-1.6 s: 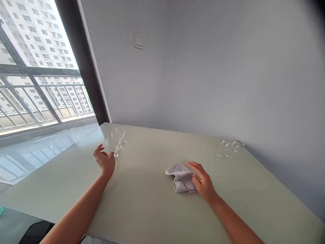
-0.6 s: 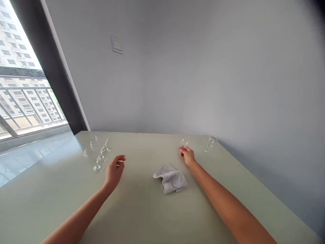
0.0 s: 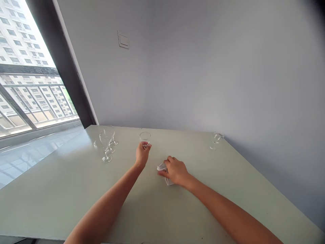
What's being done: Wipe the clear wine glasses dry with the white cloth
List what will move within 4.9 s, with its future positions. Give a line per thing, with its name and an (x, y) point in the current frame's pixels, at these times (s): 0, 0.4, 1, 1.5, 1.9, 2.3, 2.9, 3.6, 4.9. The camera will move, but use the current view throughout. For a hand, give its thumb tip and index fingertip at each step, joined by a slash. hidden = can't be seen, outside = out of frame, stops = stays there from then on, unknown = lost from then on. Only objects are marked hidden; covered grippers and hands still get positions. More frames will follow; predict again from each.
white cloth: (165, 171) (174, 163) (167, 170) (172, 169) (175, 169) (175, 169) (183, 153) (174, 158) (170, 171)
clear wine glass: (145, 141) (148, 147) (159, 157) (165, 159) (169, 159) (168, 161) (165, 159) (170, 162) (161, 153)
left hand: (151, 145)/(148, 145) (152, 150)/(146, 145) (160, 161)/(160, 152) (164, 163)/(165, 155) (166, 164)/(166, 156) (166, 165)/(165, 166) (161, 160)/(160, 165) (166, 165)/(165, 162) (163, 155)/(164, 156)
right hand: (161, 170)/(164, 167) (182, 151)/(180, 152) (164, 170)/(161, 163) (172, 165)/(170, 165) (175, 160)/(173, 162) (175, 165)/(173, 165) (181, 159)/(176, 155) (179, 153)/(174, 158) (177, 156)/(172, 162)

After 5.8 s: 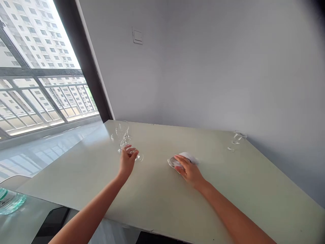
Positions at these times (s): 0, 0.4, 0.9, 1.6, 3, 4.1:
clear wine glass: (130, 149) (119, 149) (116, 149) stops
clear wine glass: (236, 140) (236, 140) (236, 140) (194, 133) (165, 148) (178, 166)
left hand: (137, 151)/(131, 146) (124, 152)/(119, 148) (111, 155)/(101, 148) (174, 144)/(168, 134) (169, 153)/(165, 150) (183, 167)/(185, 164)
right hand: (178, 166)/(175, 157) (186, 159)/(183, 153) (224, 146)/(227, 146) (184, 141)/(182, 139) (195, 151)/(190, 151) (185, 161)/(183, 160)

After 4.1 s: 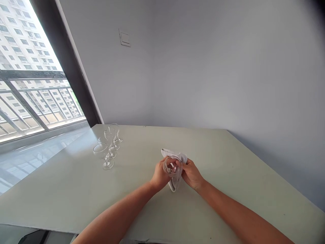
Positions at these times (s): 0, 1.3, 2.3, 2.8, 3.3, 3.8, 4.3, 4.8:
white cloth: (176, 165) (178, 167) (176, 182) (181, 181) (183, 183) (180, 184) (174, 174) (174, 166)
clear wine glass: (171, 166) (172, 161) (174, 164) (175, 169) (175, 166) (174, 167) (166, 176) (169, 174)
left hand: (177, 167)/(178, 164) (172, 163)/(170, 157) (168, 164)/(172, 157) (170, 175)/(170, 170) (171, 169)/(168, 162) (167, 171)/(167, 163) (162, 177)/(159, 182) (165, 174)/(158, 177)
right hand: (178, 161)/(176, 159) (180, 168)/(178, 157) (177, 171)/(177, 175) (179, 180)/(184, 183) (181, 169)/(179, 172) (181, 169)/(178, 171) (181, 176)/(172, 178) (173, 181)/(166, 170)

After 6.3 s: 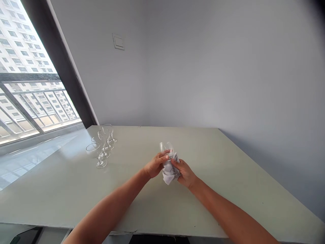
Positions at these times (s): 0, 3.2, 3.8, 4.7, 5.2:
white cloth: (171, 170) (168, 165) (174, 187) (160, 168) (148, 150)
clear wine glass: (166, 151) (91, 165) stops
left hand: (170, 157)/(173, 153) (103, 181)/(98, 175) (158, 171)/(155, 172) (135, 161)/(141, 159) (131, 158)/(132, 154)
right hand: (172, 159)/(170, 163) (176, 157)/(172, 160) (184, 182)/(177, 170) (157, 165)/(158, 158) (145, 157)/(145, 147)

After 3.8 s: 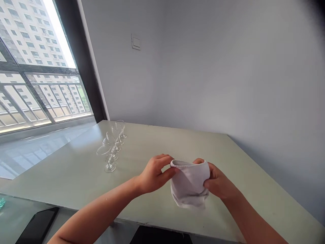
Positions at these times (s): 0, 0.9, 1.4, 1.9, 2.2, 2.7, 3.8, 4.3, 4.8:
white cloth: (189, 183) (169, 166) (156, 148) (219, 144) (247, 163) (213, 169) (171, 166) (172, 166) (181, 162)
clear wine glass: (107, 156) (107, 156) (107, 156) (107, 156) (107, 156) (107, 156) (107, 156) (109, 158) (150, 148)
left hand: (175, 167)/(171, 168) (146, 156)/(151, 155) (141, 154)/(142, 149) (142, 153)/(142, 149) (144, 155)/(143, 150) (147, 157)/(146, 151) (109, 165)/(102, 160) (115, 160)/(109, 157) (156, 154)/(152, 149)
right hand: (199, 180)/(191, 168) (167, 163)/(167, 156) (154, 154)/(153, 145) (215, 148)/(214, 144) (240, 168)/(239, 162) (206, 179)/(205, 169) (167, 174)/(162, 167) (165, 172)/(165, 162) unknown

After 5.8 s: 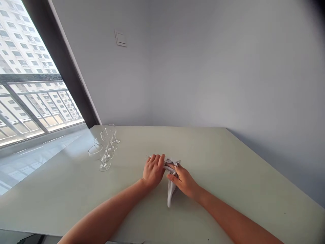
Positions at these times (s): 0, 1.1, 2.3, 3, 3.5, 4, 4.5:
white cloth: (172, 180) (179, 175) (176, 162) (178, 162) (171, 172) (178, 170) (174, 180)
clear wine glass: (167, 164) (170, 166) (167, 164) (170, 167) (175, 157) (178, 150) (165, 164)
left hand: (161, 166)/(164, 156) (166, 170)/(166, 163) (164, 167)/(163, 171) (169, 170)/(168, 170) (170, 167)/(169, 170) (166, 162)/(165, 161) (169, 165)/(167, 158)
right hand: (169, 174)/(165, 163) (174, 177)/(170, 167) (181, 167)/(173, 162) (177, 166)/(172, 157) (176, 162)/(169, 160) (178, 158)/(177, 166) (172, 168)/(170, 164)

